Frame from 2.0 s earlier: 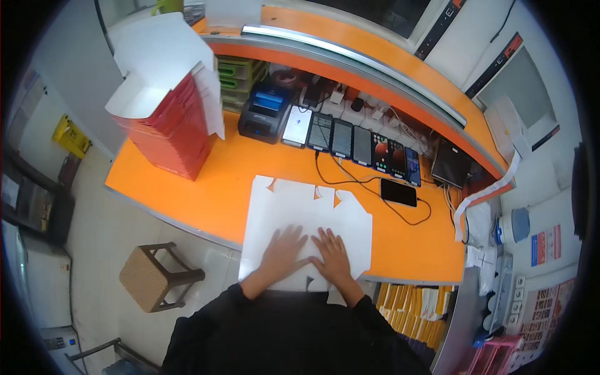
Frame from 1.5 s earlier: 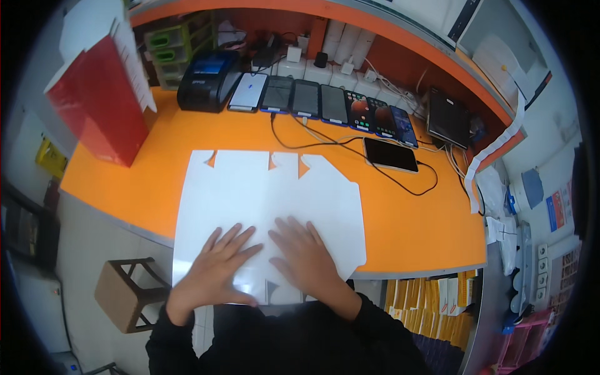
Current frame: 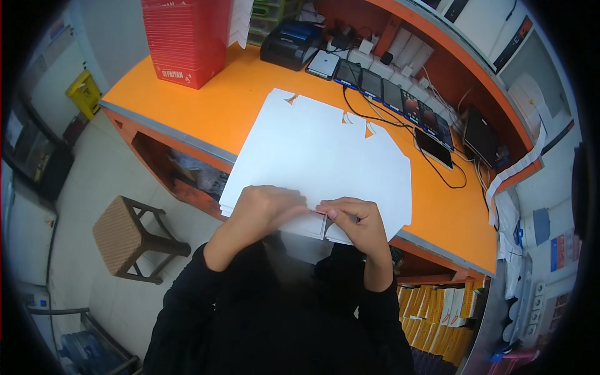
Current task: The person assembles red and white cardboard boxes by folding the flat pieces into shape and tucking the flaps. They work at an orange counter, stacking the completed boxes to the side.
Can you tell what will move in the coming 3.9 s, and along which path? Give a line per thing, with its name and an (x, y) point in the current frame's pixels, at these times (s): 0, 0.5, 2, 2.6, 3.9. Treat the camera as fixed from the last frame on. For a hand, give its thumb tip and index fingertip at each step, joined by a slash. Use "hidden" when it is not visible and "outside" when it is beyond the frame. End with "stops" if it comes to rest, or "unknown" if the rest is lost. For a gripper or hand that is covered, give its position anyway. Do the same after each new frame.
bunch of flat red and white box blanks: (319, 167) (319, 167) (320, 182) (410, 197) (322, 202)
left hand: (300, 210)/(296, 203) (303, 212)/(298, 205) (268, 222)/(265, 192) (235, 212)/(345, 219) (367, 196)/(378, 167)
right hand: (330, 210)/(322, 208) (331, 210)/(322, 209) (313, 268)/(306, 245) (504, 150)/(508, 124) (378, 198)/(394, 188)

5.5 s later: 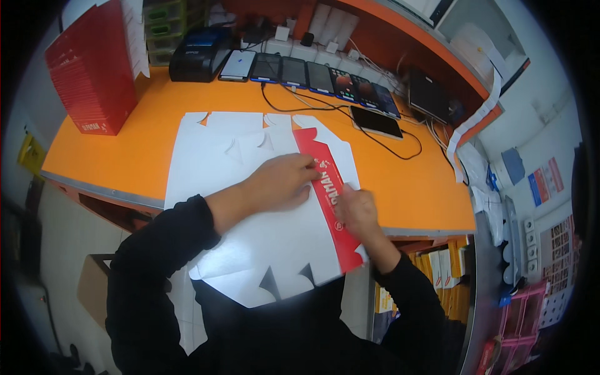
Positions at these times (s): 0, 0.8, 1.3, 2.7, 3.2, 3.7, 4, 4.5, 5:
bunch of flat red and white box blanks: (274, 220) (287, 206) (266, 211) (241, 212) (246, 219) (241, 216) (253, 213) (295, 177) (307, 113)
left hand: (302, 188)/(313, 176) (260, 212)/(275, 186) (261, 215)/(277, 188) (234, 186)/(211, 146) (241, 186)/(215, 145) (236, 182)/(212, 142) (180, 118)/(215, 86) (287, 215)/(269, 148) (179, 117)/(177, 104)
right hand: (346, 179)/(351, 207) (372, 179)/(347, 143) (308, 202)/(293, 169) (296, 84)/(301, 129) (254, 176)/(279, 201) (261, 214)/(280, 241) (332, 149)/(304, 156) (379, 165)/(378, 136) (393, 169)/(413, 144)

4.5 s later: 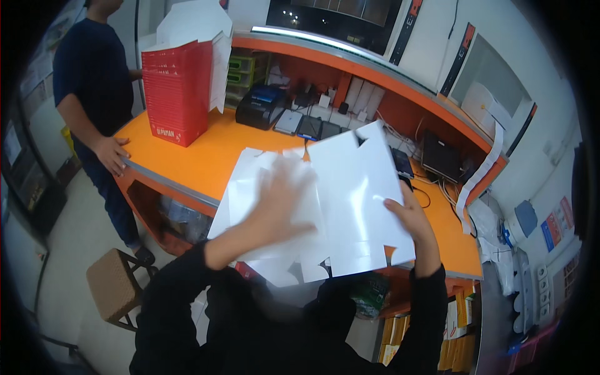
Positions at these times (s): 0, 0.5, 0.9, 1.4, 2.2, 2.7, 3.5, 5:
bunch of flat red and white box blanks: (321, 208) (334, 156) (343, 171) (308, 233) (308, 250) stops
left hand: (311, 230)/(306, 178) (256, 141)/(252, 134) (256, 145)/(251, 134) (285, 199)/(289, 169) (315, 231)/(325, 212) (313, 233)/(323, 219) (310, 231)/(321, 220) (301, 218)/(302, 211)
right hand: (385, 203)/(386, 183) (395, 206)/(413, 188) (398, 142)/(399, 91) (340, 199)/(337, 180) (335, 228)/(338, 219) (345, 176)/(353, 202) (316, 186)/(318, 190) (334, 110)/(326, 139)

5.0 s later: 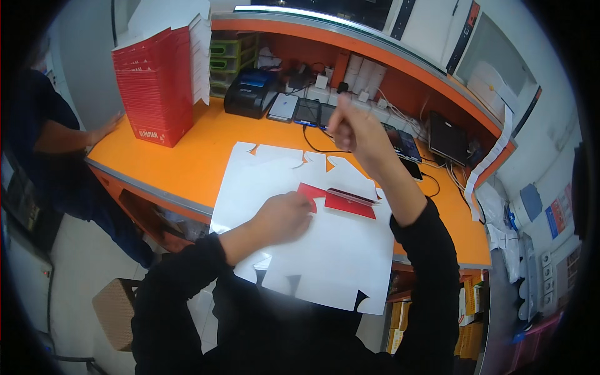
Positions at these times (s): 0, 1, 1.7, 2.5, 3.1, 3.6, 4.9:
bunch of flat red and white box blanks: (314, 249) (309, 254) (317, 241) (323, 247) (324, 248) (329, 243) (350, 222)
left hand: (306, 220)/(307, 210) (311, 226)/(306, 218) (307, 223)/(313, 209) (363, 238)/(373, 215) (364, 239)/(372, 218) (391, 215)/(378, 206) (335, 185)/(332, 177)
right hand: (341, 97)/(333, 133) (288, 167)/(304, 195) (383, 209)/(379, 192) (378, 234)/(379, 221) (400, 176)/(395, 199) (422, 281)/(405, 293) (383, 178)/(381, 138)

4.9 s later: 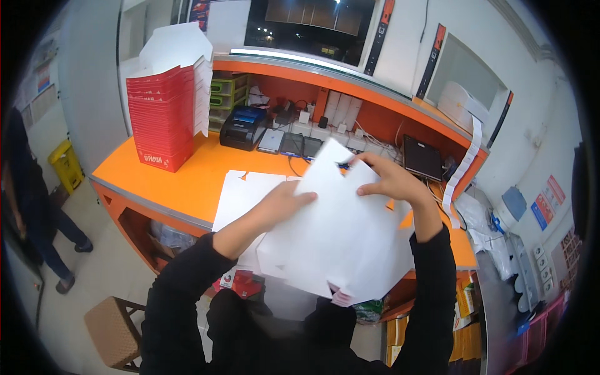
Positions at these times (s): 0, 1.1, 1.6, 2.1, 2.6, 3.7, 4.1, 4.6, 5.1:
bunch of flat red and white box blanks: (333, 230) (309, 247) (311, 250) (312, 249) (309, 253) (315, 255) stops
left hand: (318, 198)/(316, 194) (289, 203)/(292, 195) (295, 240)/(296, 224) (295, 241)/(293, 226) (295, 244)/(293, 228) (296, 240)/(300, 227) (296, 244)/(299, 229) (331, 233)/(334, 225) (332, 237)/(336, 225)
right hand: (358, 191)/(355, 159) (310, 239)/(315, 225) (315, 225)/(321, 221) (263, 181)/(281, 200) (308, 152)/(316, 179) (330, 196)/(337, 201) (339, 238)/(342, 228) (346, 212)/(348, 213) (336, 186)/(349, 204)

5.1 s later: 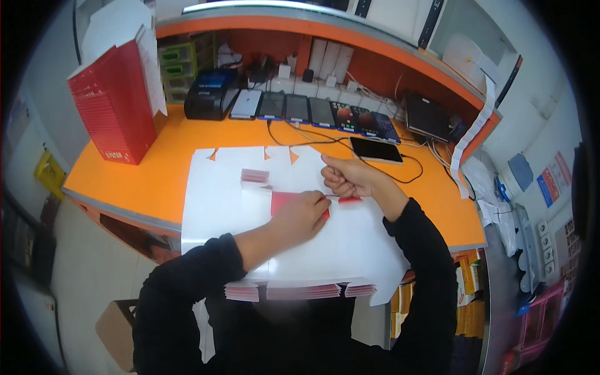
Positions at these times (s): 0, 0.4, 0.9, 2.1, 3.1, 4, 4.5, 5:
bunch of flat red and white box blanks: (307, 242) (306, 242) (305, 232) (322, 261) (309, 264) stops
single red and white cardboard box blank: hidden hidden hidden (321, 236) (325, 220) (316, 206) (310, 213) (310, 215)
left hand: (323, 220)/(327, 205) (321, 216)/(322, 199) (281, 268)/(279, 235) (272, 268)/(263, 259) (301, 232)/(290, 233) (286, 222)/(276, 232) (288, 226)/(279, 235) (283, 217)/(271, 187)
right hand: (323, 156)/(341, 178) (323, 175)/(330, 194) (320, 266)/(314, 257) (338, 245)/(334, 242) (324, 284)/(326, 282) (357, 223)/(386, 196) (349, 222)/(353, 216) (330, 224)/(339, 221)

